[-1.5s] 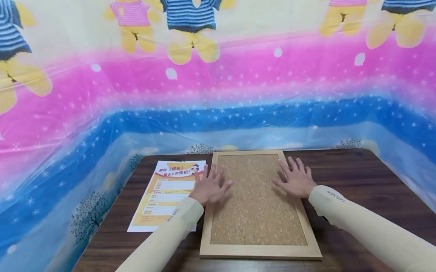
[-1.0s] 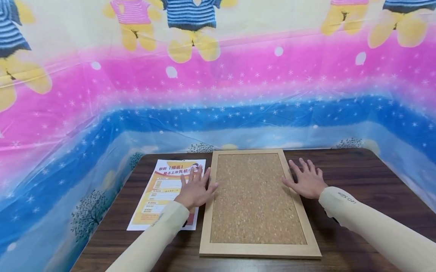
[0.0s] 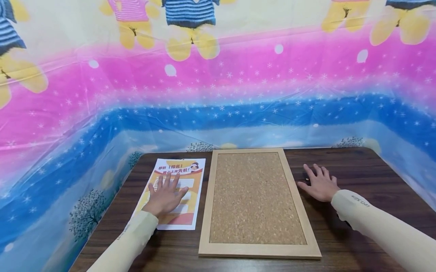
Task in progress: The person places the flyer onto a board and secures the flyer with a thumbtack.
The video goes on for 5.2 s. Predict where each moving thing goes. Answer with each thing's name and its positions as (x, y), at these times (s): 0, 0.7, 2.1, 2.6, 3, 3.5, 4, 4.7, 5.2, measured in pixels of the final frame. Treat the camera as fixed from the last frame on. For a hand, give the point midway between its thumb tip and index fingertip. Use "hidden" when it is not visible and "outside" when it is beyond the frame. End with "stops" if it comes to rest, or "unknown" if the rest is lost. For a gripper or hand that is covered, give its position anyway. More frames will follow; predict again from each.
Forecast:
orange and white printed flyer: (170, 192) (170, 192) (170, 192) (170, 192) (169, 192) (170, 192) (168, 191) (170, 174) (173, 171)
small thumbtack: hidden (307, 179) (307, 179) (307, 177) (307, 176) (307, 177) (305, 175) (303, 173) (301, 172)
left hand: (180, 178) (160, 186) (145, 198) (146, 201) (147, 201) (147, 201) (140, 185) (142, 174) (144, 172)
right hand: (293, 172) (297, 173) (301, 176) (300, 175) (298, 174) (298, 175) (296, 174) (295, 172) (294, 170)

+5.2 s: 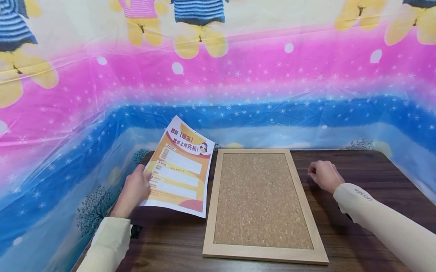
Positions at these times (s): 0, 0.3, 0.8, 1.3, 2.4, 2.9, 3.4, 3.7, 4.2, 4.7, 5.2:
orange and white printed flyer: (178, 170) (184, 167) (210, 170) (224, 176) (247, 186) (254, 187) (255, 189) stops
small thumbtack: (309, 174) (310, 168) (304, 161) (302, 159) (294, 159) (287, 158) (275, 156) (268, 155) (263, 156) stops
left hand: (150, 170) (154, 171) (178, 171) (194, 174) (216, 180) (221, 188) (221, 195) (221, 196) (222, 194) stops
right hand: (301, 172) (302, 167) (296, 161) (293, 160) (288, 160) (279, 159) (268, 157) (261, 155) (257, 155) stops

